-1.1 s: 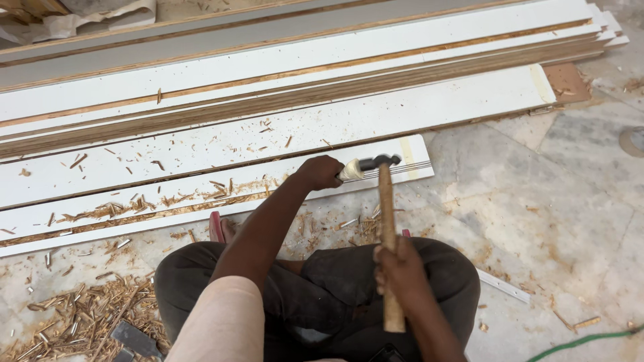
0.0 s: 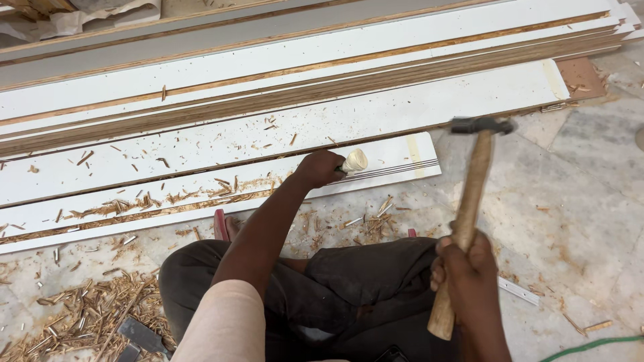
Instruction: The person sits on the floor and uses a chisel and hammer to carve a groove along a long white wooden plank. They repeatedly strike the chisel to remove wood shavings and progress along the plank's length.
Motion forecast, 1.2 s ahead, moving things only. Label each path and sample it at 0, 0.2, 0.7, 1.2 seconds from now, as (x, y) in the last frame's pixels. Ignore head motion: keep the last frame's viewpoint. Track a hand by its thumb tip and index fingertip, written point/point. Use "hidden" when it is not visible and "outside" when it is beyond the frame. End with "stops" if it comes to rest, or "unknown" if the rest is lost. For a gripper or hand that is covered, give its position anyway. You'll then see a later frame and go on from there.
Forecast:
ball-peen hammer with wooden handle: (467, 213) (473, 201) (459, 195) (406, 219)
chisel with cream-capped handle: (350, 164) (350, 163) (351, 165) (311, 155)
left hand: (343, 177)/(341, 171) (342, 177)/(342, 170) (340, 178)/(339, 172) (308, 173)/(302, 165)
right hand: (441, 240)/(449, 224) (442, 240)/(452, 224) (428, 226)/(434, 220) (395, 241)/(397, 238)

